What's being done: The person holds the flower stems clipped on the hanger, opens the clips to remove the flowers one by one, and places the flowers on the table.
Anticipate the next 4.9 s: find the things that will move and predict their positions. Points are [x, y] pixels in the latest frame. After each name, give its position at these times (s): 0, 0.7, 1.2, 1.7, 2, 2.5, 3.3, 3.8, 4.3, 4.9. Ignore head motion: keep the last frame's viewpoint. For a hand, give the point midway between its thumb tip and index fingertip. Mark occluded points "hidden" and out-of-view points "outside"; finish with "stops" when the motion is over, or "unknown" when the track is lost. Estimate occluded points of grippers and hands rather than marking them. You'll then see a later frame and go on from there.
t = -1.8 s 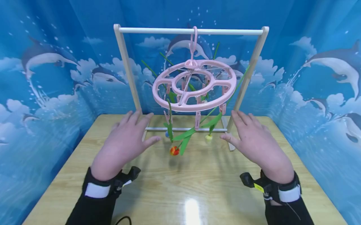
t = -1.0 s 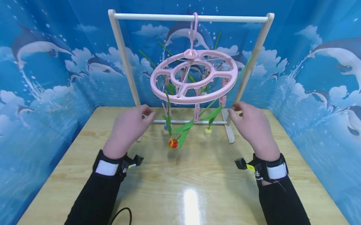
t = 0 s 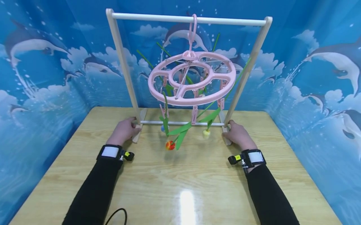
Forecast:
pink round clip hanger: [192, 77] [191, 79] [191, 82] [191, 82] [190, 86] [191, 88] [190, 87] [187, 88] [189, 89] [192, 91]
orange tulip: [190, 124] [190, 124] [190, 124] [190, 124] [190, 124] [190, 124] [190, 124] [190, 124] [180, 137] [175, 132]
left hand: [137, 123] [137, 129] [136, 124] [129, 101] [128, 104] [121, 112] [186, 121] [180, 119] [183, 139] [179, 133]
right hand: [224, 128] [224, 130] [229, 128] [233, 109] [234, 111] [239, 111] [207, 116] [204, 113] [210, 109] [215, 120]

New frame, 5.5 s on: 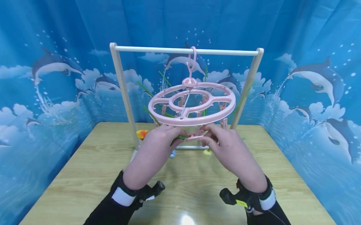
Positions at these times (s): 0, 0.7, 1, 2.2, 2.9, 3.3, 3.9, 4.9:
orange tulip: [182, 137] [182, 136] [181, 136] [177, 141] [176, 145] [174, 147] [176, 155] [177, 159]
left hand: [185, 139] [183, 138] [182, 138] [176, 144] [173, 148] [171, 150] [169, 157] [170, 162]
right hand: [199, 136] [199, 136] [202, 135] [206, 141] [208, 145] [203, 148] [201, 155] [201, 160]

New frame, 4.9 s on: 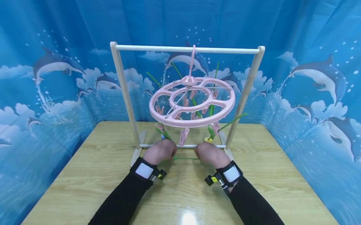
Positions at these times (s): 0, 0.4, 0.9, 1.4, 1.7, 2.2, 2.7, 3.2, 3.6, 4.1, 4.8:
orange tulip: [178, 158] [177, 159] [178, 162] [178, 163] [177, 163] stops
left hand: [171, 161] [171, 162] [171, 163] [172, 164] [172, 164] [170, 162] [166, 157] [155, 127] [171, 129] [176, 127] [176, 125]
right hand: [201, 159] [200, 158] [198, 158] [197, 157] [197, 158] [197, 155] [200, 149] [211, 140] [199, 128] [196, 126] [204, 122]

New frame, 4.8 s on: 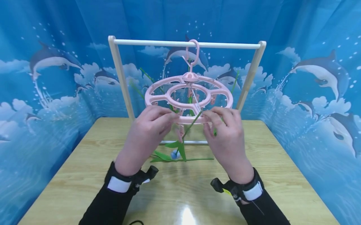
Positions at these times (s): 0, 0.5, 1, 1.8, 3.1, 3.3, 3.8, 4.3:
left hand: [176, 121] [177, 120] [178, 121] [190, 144] [185, 143] [186, 144] [187, 143] [185, 146]
right hand: [204, 117] [201, 117] [201, 120] [201, 119] [212, 128] [203, 137] [198, 138] [199, 139]

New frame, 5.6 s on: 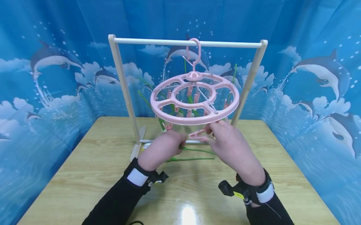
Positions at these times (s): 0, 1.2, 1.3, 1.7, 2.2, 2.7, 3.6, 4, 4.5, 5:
right hand: [201, 132] [202, 146] [202, 145] [200, 147] [200, 150] [198, 151] stops

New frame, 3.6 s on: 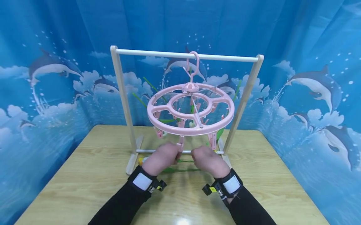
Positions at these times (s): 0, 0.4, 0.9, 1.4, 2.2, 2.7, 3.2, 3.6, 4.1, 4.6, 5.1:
blue tulip: [181, 161] [181, 161] [181, 162] [180, 166] [180, 167] [180, 168] [180, 169] [180, 168] [174, 170] stops
left hand: [176, 161] [175, 162] [176, 163] [175, 166] [175, 167] [176, 168] [176, 168] [176, 168] [175, 158] [169, 135] [175, 134]
right hand: [194, 162] [194, 162] [196, 163] [195, 164] [194, 165] [193, 164] [195, 166] [194, 168] [189, 162] [187, 160] [186, 139]

